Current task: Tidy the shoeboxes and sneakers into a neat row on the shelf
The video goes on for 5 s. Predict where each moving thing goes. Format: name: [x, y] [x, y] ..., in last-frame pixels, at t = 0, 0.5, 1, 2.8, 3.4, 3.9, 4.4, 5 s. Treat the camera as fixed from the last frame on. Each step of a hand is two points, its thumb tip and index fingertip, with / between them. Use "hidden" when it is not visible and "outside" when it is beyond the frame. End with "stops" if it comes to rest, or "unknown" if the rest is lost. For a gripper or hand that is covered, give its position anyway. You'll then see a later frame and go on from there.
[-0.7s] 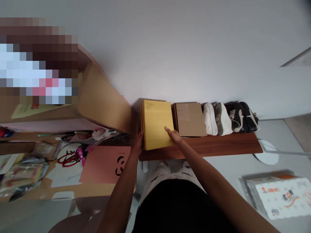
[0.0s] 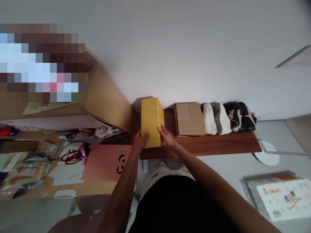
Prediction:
yellow shoebox: [152, 122] [154, 124] [160, 123] [155, 124] stops
left hand: [148, 132]/[146, 129] [152, 133]/[148, 129] [150, 132]/[154, 134] [148, 129]/[141, 127] [179, 122]/[172, 121] unknown
right hand: [158, 129]/[158, 125] [158, 130]/[158, 127] [168, 130]/[169, 124] [176, 130]/[177, 127] [199, 123]/[204, 120] [194, 122]/[197, 122] [201, 124]/[201, 123] [194, 130]/[189, 123]

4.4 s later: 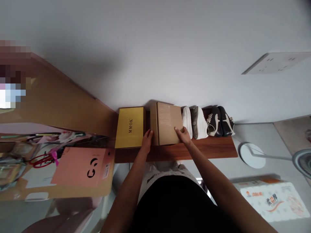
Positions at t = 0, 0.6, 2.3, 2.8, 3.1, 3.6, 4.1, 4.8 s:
brown shoebox: [166, 123] [157, 125] [165, 126] [163, 124] stops
left hand: [152, 131]/[152, 131] [153, 134]/[151, 130] [154, 133]/[152, 132] [154, 131]/[151, 129] [154, 131]/[151, 129] [172, 132]/[168, 127] [188, 137]/[181, 133] [192, 135]/[189, 132]
right hand: [175, 129]/[177, 127] [162, 137]/[162, 128] [178, 136]/[178, 130] [174, 128]/[173, 126] unknown

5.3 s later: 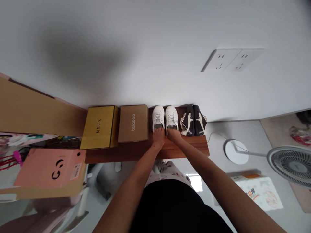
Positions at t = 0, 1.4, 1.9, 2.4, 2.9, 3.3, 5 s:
brown shoebox: [133, 123] [133, 123] [133, 123] [133, 123] [133, 123] [133, 123] [140, 128]
left hand: [162, 133]/[163, 132] [186, 138]/[185, 130] [188, 135]/[188, 133] [189, 132]/[189, 131] [191, 131]/[191, 132] [188, 136]/[190, 133] unknown

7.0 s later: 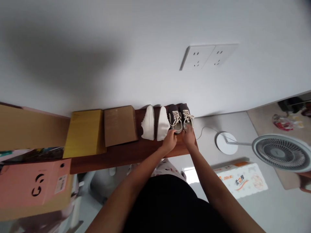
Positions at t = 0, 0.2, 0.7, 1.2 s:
left hand: [173, 137]/[174, 130] [180, 132]/[181, 130] [178, 136]/[175, 131] [134, 156]/[137, 154]
right hand: [183, 132]/[183, 128] [187, 127]/[185, 127] [192, 123]/[191, 128] [168, 151]/[168, 150]

